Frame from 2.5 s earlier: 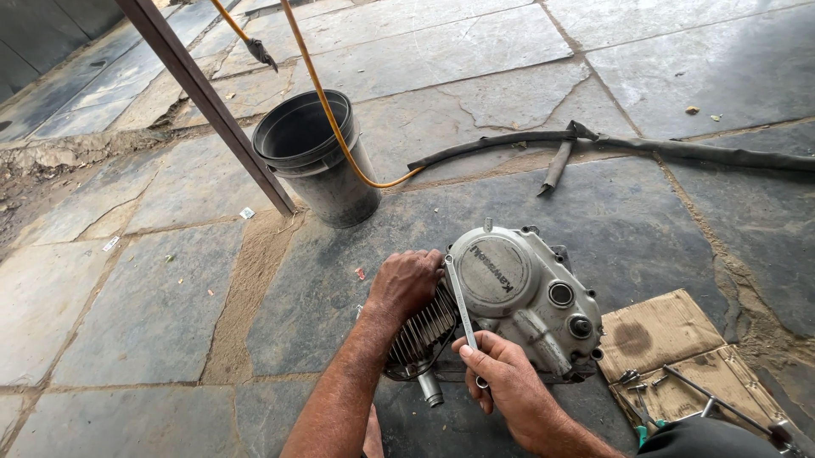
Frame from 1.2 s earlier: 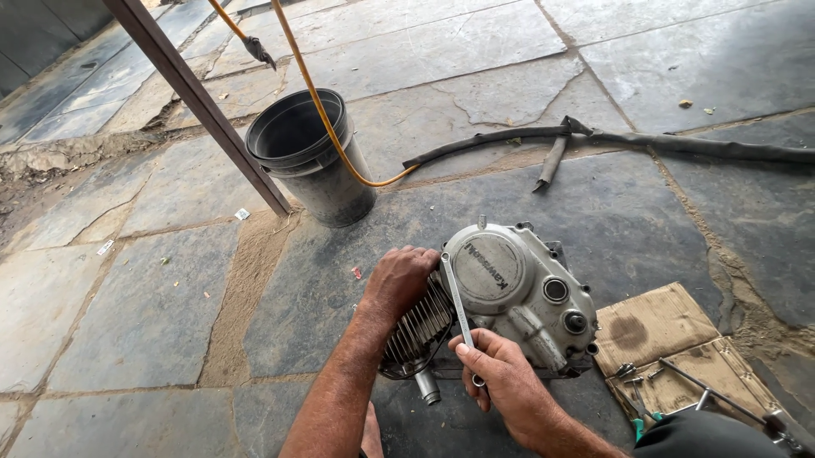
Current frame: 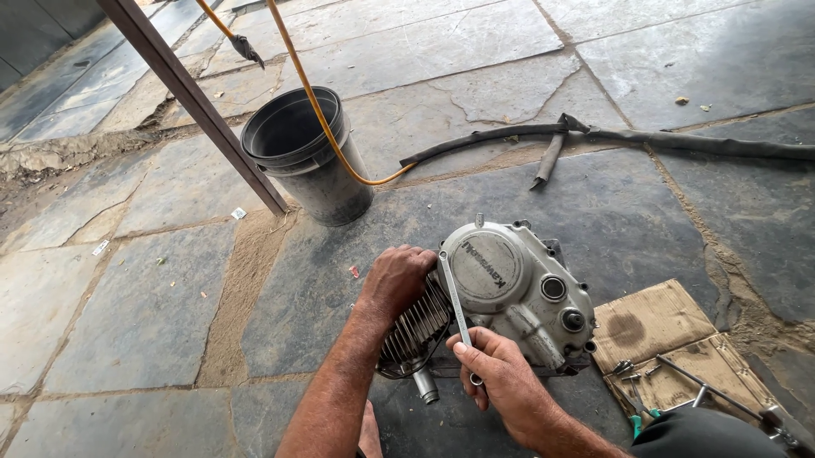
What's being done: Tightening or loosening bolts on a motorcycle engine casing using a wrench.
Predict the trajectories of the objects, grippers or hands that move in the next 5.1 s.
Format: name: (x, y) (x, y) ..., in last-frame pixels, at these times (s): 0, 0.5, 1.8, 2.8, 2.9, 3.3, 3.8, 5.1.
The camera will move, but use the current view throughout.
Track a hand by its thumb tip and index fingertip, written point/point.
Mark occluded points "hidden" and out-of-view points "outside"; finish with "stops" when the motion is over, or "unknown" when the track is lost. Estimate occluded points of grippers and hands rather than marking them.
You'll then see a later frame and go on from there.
silver double-ended ring wrench: (460, 316) (459, 317) (459, 313) (462, 307) (461, 312) (463, 311) (471, 305) (480, 299)
left hand: (431, 266)/(431, 263) (433, 263)/(429, 266) (430, 265)/(430, 260) (433, 265)/(421, 262) (430, 264)/(421, 263) (424, 263)/(424, 259) (425, 272)/(431, 259) (411, 261)/(413, 251)
right hand: (461, 344)/(450, 349) (461, 345)/(450, 350) (459, 344)/(450, 349) (462, 342)/(451, 344) (461, 342)/(451, 345) (461, 339)/(450, 342) (472, 338)/(459, 341) (485, 336)/(471, 337)

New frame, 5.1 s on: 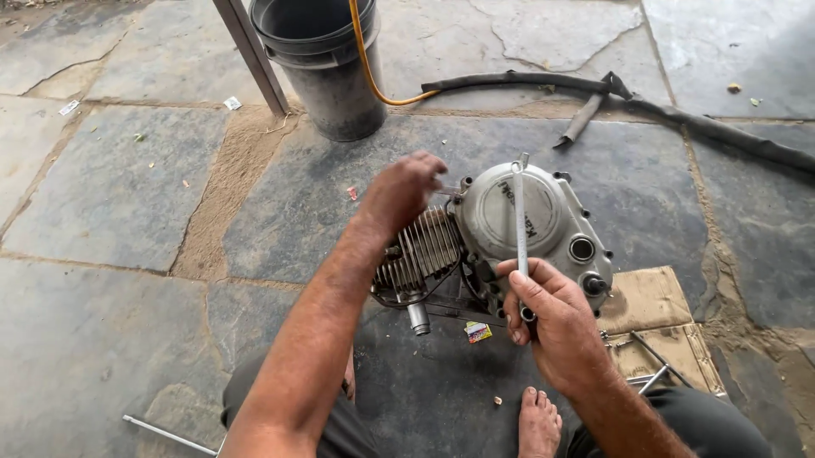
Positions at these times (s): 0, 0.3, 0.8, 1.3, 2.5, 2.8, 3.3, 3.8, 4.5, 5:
silver double-ended ring wrench: (522, 238) (516, 242) (500, 238) (499, 237) (484, 255) (465, 258) (421, 245) (418, 226) hidden hidden
left hand: (442, 185)/(447, 175) (447, 195)/(454, 178) (464, 187)/(460, 189) (458, 191)/(458, 187) (458, 193)/(459, 187) (455, 188)/(460, 192) (463, 190)/(460, 199) (461, 194)/(455, 193) (426, 194)/(428, 195) (450, 211)/(468, 198)
right hand: (519, 276)/(500, 274) (513, 276)/(498, 275) (495, 273)/(484, 271) (499, 275)/(484, 275) (482, 286)/(468, 291) (465, 286)/(451, 292) (400, 263)/(387, 264) (378, 254)/(361, 262) unknown

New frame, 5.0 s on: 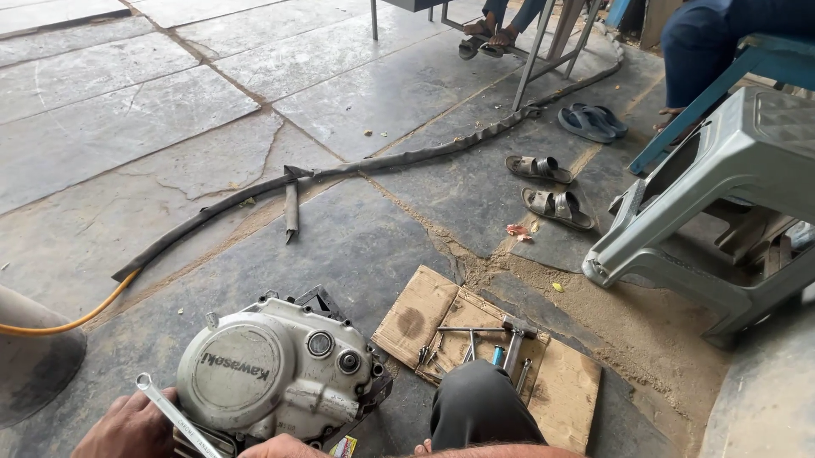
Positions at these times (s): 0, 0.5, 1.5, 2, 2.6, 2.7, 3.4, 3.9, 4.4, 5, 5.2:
silver double-ended ring wrench: hidden (191, 430) (329, 143) (256, 309) (262, 304) (262, 306) (262, 309) (259, 319) (386, 198) (306, 250) (299, 259)
left hand: (175, 418)/(189, 386) (160, 423)/(174, 391) (161, 417)/(173, 395) (162, 425)/(175, 398) (167, 427)/(172, 398) (164, 425)/(171, 401) (167, 424)/(167, 408) (178, 419)/(172, 403) (159, 421)/(162, 401) (151, 435)/(150, 410) (163, 434)/(156, 407)

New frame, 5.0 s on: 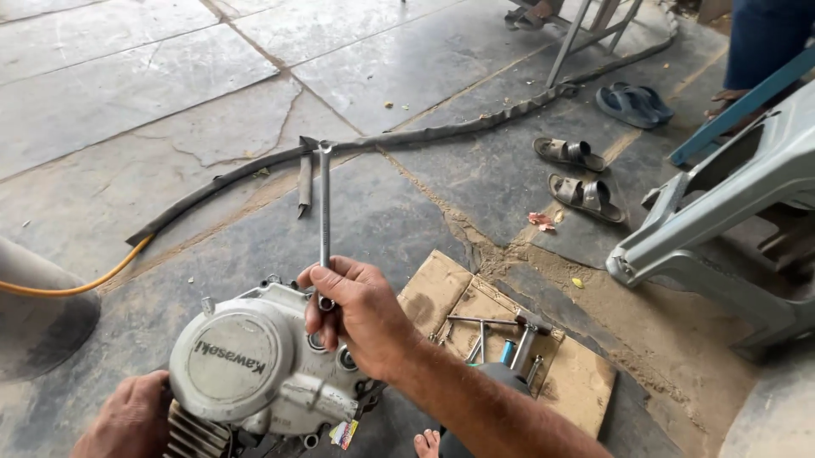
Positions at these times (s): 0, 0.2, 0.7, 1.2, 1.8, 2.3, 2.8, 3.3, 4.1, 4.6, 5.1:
silver double-ended ring wrench: (325, 224) (316, 233) (243, 331) outside outside (177, 457) (210, 446) (199, 453) (185, 457) outside outside
left hand: (166, 397)/(165, 373) (178, 397)/(172, 370) (178, 387)/(175, 374) (118, 345)/(173, 369) (174, 370)/(180, 368) (172, 368)/(180, 369) (170, 371)/(183, 361) (177, 376)/(190, 364) (170, 372)/(185, 370) stops
right hand: (316, 266)/(302, 282) (306, 279)/(295, 294) (243, 410)/(234, 397) outside outside outside outside outside outside outside outside

